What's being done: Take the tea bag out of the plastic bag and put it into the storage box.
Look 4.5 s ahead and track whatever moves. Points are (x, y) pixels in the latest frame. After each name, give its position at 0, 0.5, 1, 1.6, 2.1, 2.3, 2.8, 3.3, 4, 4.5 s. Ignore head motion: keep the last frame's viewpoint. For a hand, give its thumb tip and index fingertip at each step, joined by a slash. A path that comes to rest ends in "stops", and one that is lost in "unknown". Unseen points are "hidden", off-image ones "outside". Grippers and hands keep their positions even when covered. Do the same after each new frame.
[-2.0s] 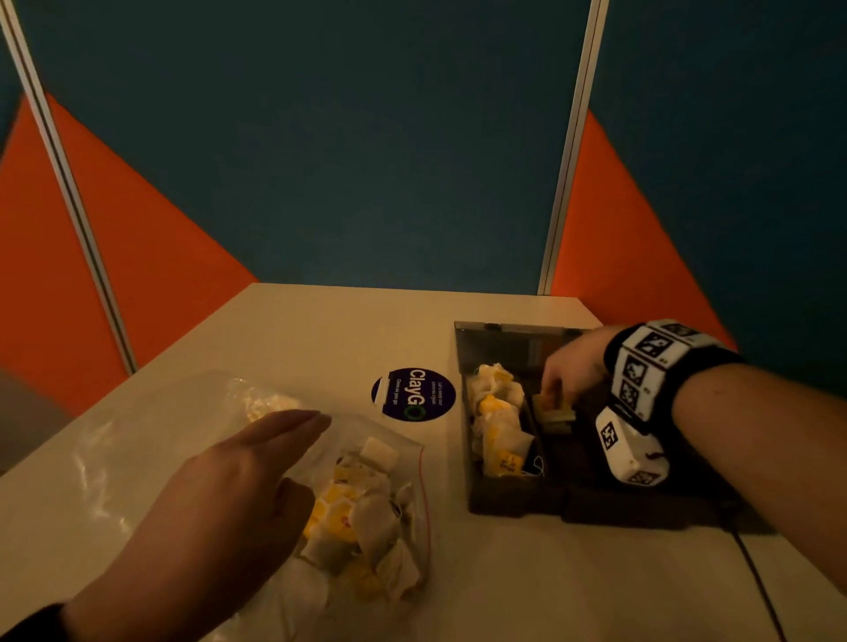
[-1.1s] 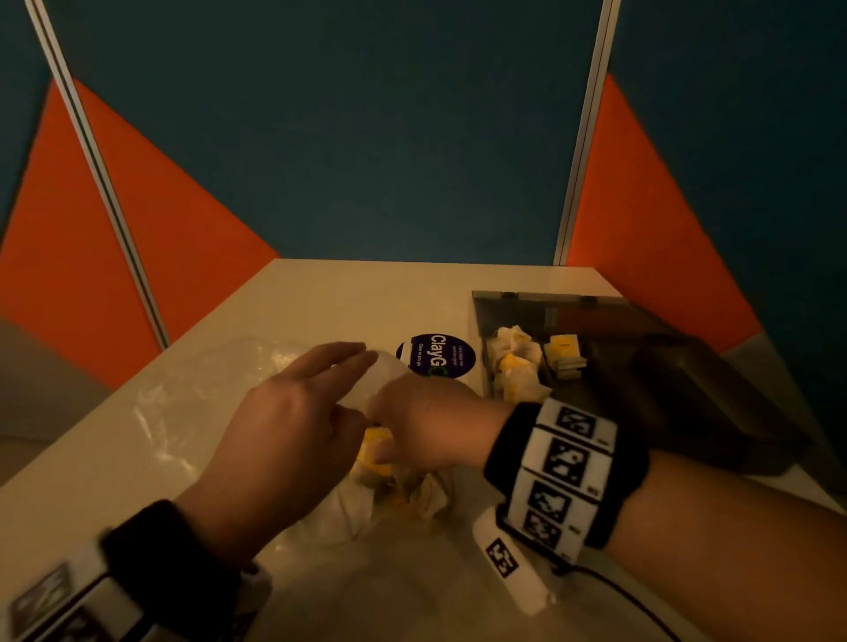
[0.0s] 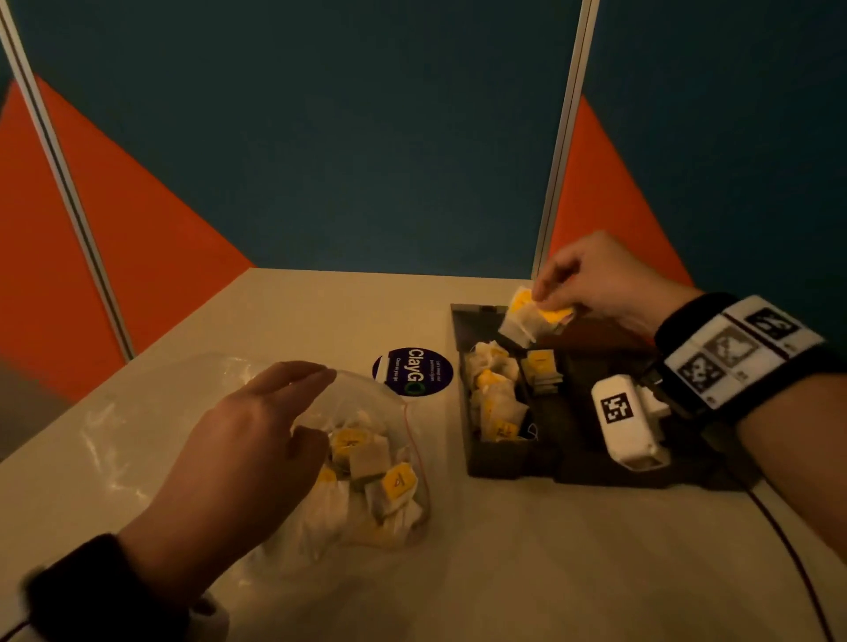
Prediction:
clear plastic zip bag: (251, 463) (270, 457) (263, 462) (252, 470) (249, 467) (249, 467) (250, 466) (246, 465) (259, 466) (267, 457)
tea bag with yellow tag: (535, 315) (546, 388) (540, 373) stops
small bunch of tea bags with yellow tags: (394, 490) (394, 490) (394, 490) (397, 458) (409, 520) (405, 519) (401, 509) (442, 432) (498, 325) (559, 389)
left hand: (316, 435)/(345, 375) (321, 454)/(360, 393) (326, 437)/(358, 374) (339, 442)/(370, 376) (337, 438)/(366, 375) (331, 444)/(362, 379) (329, 439)/(361, 375) (327, 440)/(357, 380) (315, 431)/(339, 366) (322, 461)/(358, 392)
right hand: (540, 308)/(532, 297) (558, 374)/(541, 385) (497, 333)/(480, 345) (397, 444)/(379, 437) (408, 518)/(394, 487) (394, 519)/(392, 501) (393, 507)/(380, 493) (318, 497)/(320, 485) (515, 313)/(506, 267) (567, 377)/(558, 385)

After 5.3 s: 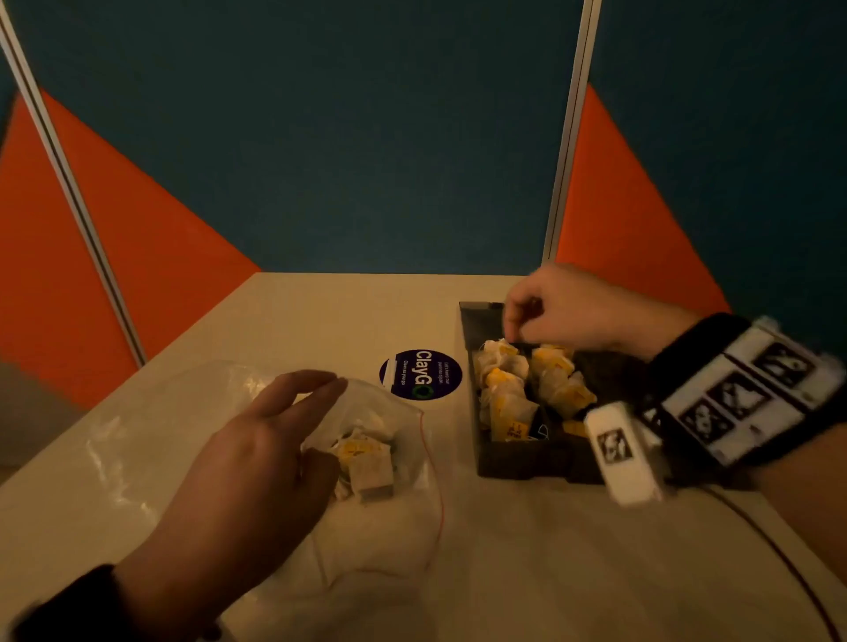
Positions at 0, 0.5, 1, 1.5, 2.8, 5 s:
clear plastic zip bag: (265, 477) (253, 485) (254, 483) (254, 483) (261, 476) (233, 460)
tea bag with yellow tag: (367, 466) (362, 458) (359, 457) (370, 466) (575, 404) (569, 401)
left hand: (329, 464)/(360, 385) (334, 446)/(357, 374) (326, 446)/(349, 376) (329, 444)/(349, 373) (330, 454)/(354, 383) (326, 441)/(352, 386)
right hand: (516, 334)/(503, 341) (381, 466)/(385, 467) (377, 445)/(369, 454) (371, 438)/(368, 450) (589, 389)/(561, 397) (342, 455)/(343, 441)

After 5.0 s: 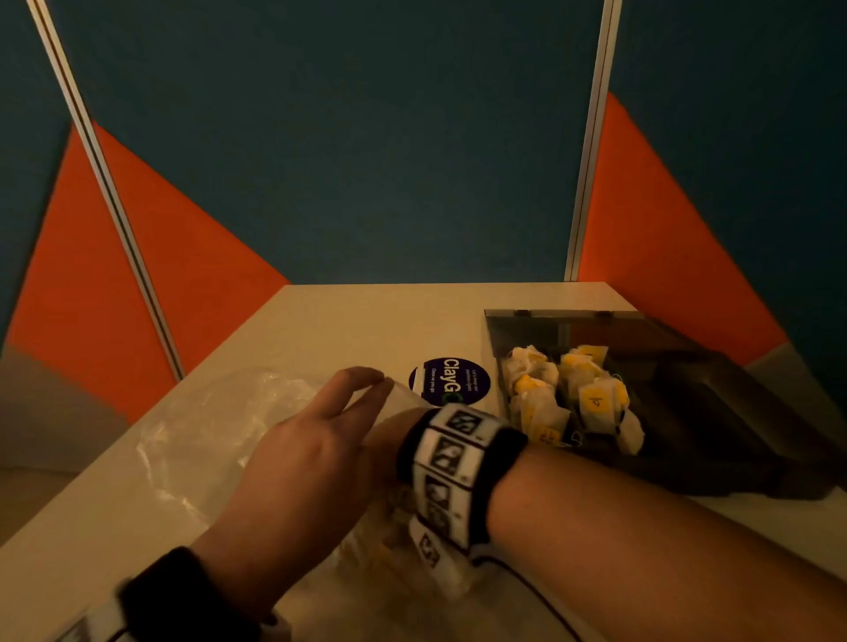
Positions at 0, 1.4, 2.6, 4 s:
clear plastic zip bag: (285, 463) (305, 484) (306, 486) (310, 478)
tea bag with yellow tag: hidden (392, 474) (408, 473) (601, 419)
left hand: (370, 446)/(391, 394) (358, 442)/(383, 376) (362, 444)/(387, 377) (372, 456)/(397, 387)
right hand: (381, 461)/(379, 447) (388, 461)/(378, 466) (406, 445)/(388, 427) (616, 396)/(588, 416)

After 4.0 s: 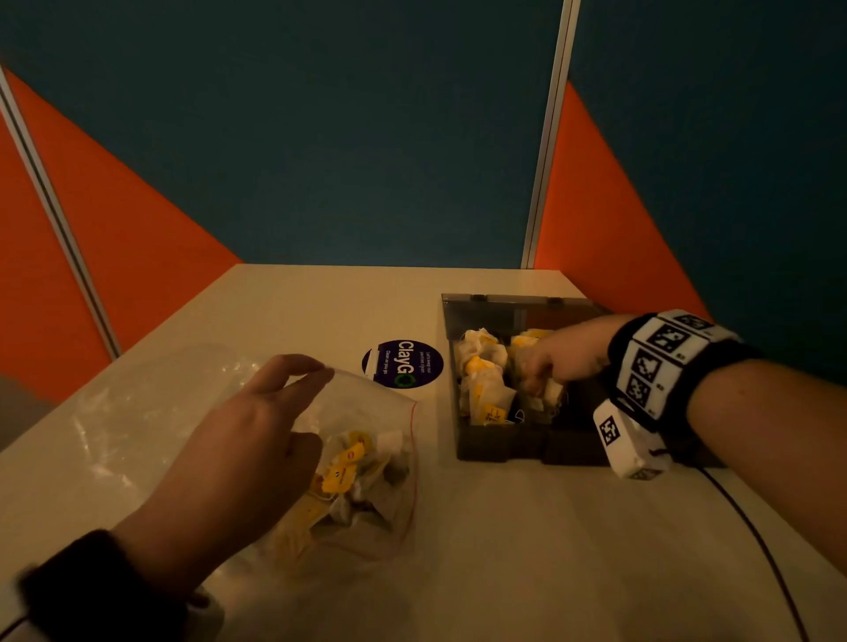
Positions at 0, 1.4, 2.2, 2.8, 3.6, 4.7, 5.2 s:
clear plastic zip bag: (245, 457) (243, 458) (239, 459) (229, 467) (223, 470) stops
tea bag with yellow tag: (544, 397) (550, 410) (546, 416) (546, 416) hidden hidden hidden
tea bag with yellow tag: hidden hidden hidden hidden (350, 459) (354, 350) (336, 316)
left hand: (312, 434)/(341, 365) (315, 437)/(344, 367) (313, 429)/(346, 367) (310, 433)/(347, 364) (308, 425)/(337, 358) (307, 424)/(332, 353) (358, 434)/(351, 396)
right hand: (558, 376)/(532, 395) (560, 389)/(539, 399) (453, 395)/(425, 411) (312, 454)/(316, 463) (373, 499)/(361, 470) (369, 346)/(351, 350) (350, 315)/(328, 311)

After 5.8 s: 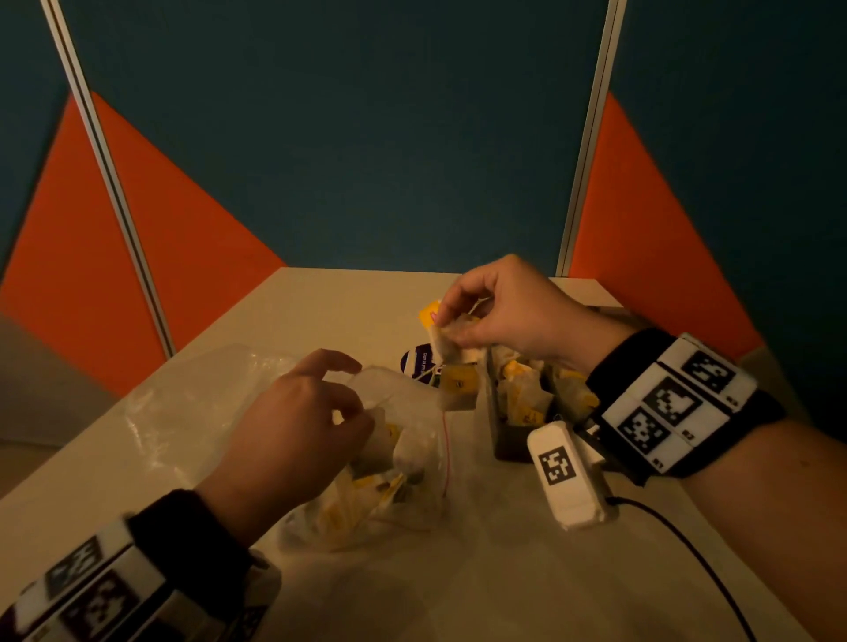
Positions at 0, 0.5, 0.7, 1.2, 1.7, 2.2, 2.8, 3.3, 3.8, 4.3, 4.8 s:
tea bag with yellow tag: (446, 334) (482, 298) (499, 283) (610, 365) (589, 409) hidden hidden (588, 414) stops
small bunch of tea bags with yellow tags: hidden (407, 468) (407, 468) (407, 468) (407, 468) (407, 468) (424, 434) (406, 461) (411, 429) (419, 387) (628, 354)
left hand: (375, 408)/(376, 425) (366, 420)/(349, 455) (368, 413)/(353, 448) (386, 438)/(383, 421) (387, 426)/(389, 426) (355, 420)/(387, 358) (355, 418)/(385, 357) (360, 419)/(389, 358) (359, 421)/(390, 358) (349, 408)/(368, 347) (363, 416)/(378, 351)
right hand: (440, 334)/(435, 322) (480, 300)/(475, 285) (493, 287)/(491, 270) (600, 358)/(592, 352) (591, 397)/(569, 406) (430, 418)/(413, 409) (418, 402)/(388, 392) (398, 469)/(391, 439) (355, 426)/(366, 411) (406, 379)/(395, 339) (618, 339)/(598, 344)

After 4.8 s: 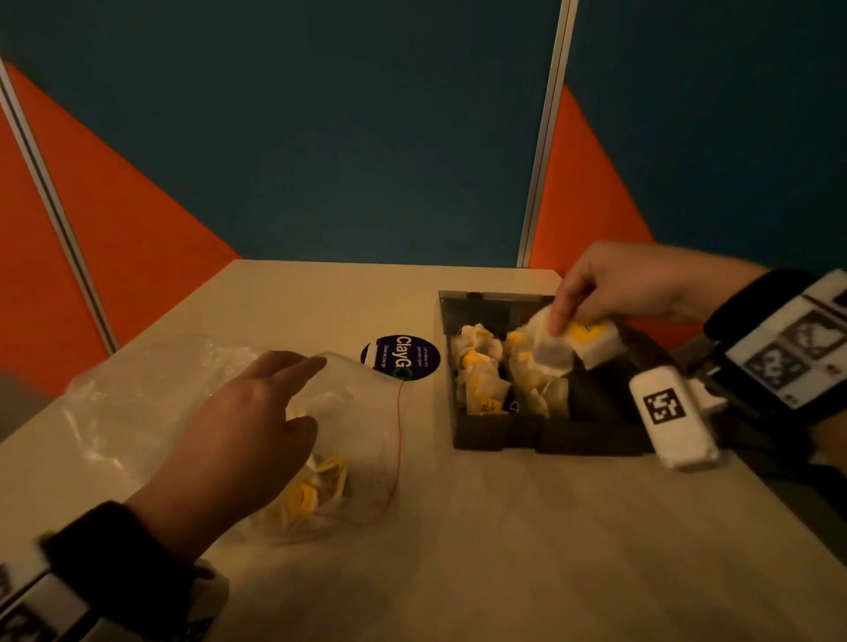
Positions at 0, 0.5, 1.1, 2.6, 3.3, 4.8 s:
clear plastic zip bag: (236, 434) (238, 433) (239, 434) (261, 442) (259, 443) (253, 439)
small bunch of tea bags with yellow tags: (577, 340) (558, 403) (569, 410) stops
tea bag with yellow tag: (324, 479) (324, 479) (324, 479) (333, 478) (336, 432) (358, 505)
left hand: (314, 410)/(330, 343) (315, 415)/(332, 344) (316, 406)/(353, 349) (312, 415)/(354, 354) (309, 403)/(343, 346) (317, 409)/(352, 350)
right hand: (568, 325)/(549, 331) (553, 387)/(523, 400) (424, 372)/(402, 381) (341, 476)/(341, 474) (330, 436)/(328, 422) (340, 484)/(346, 472)

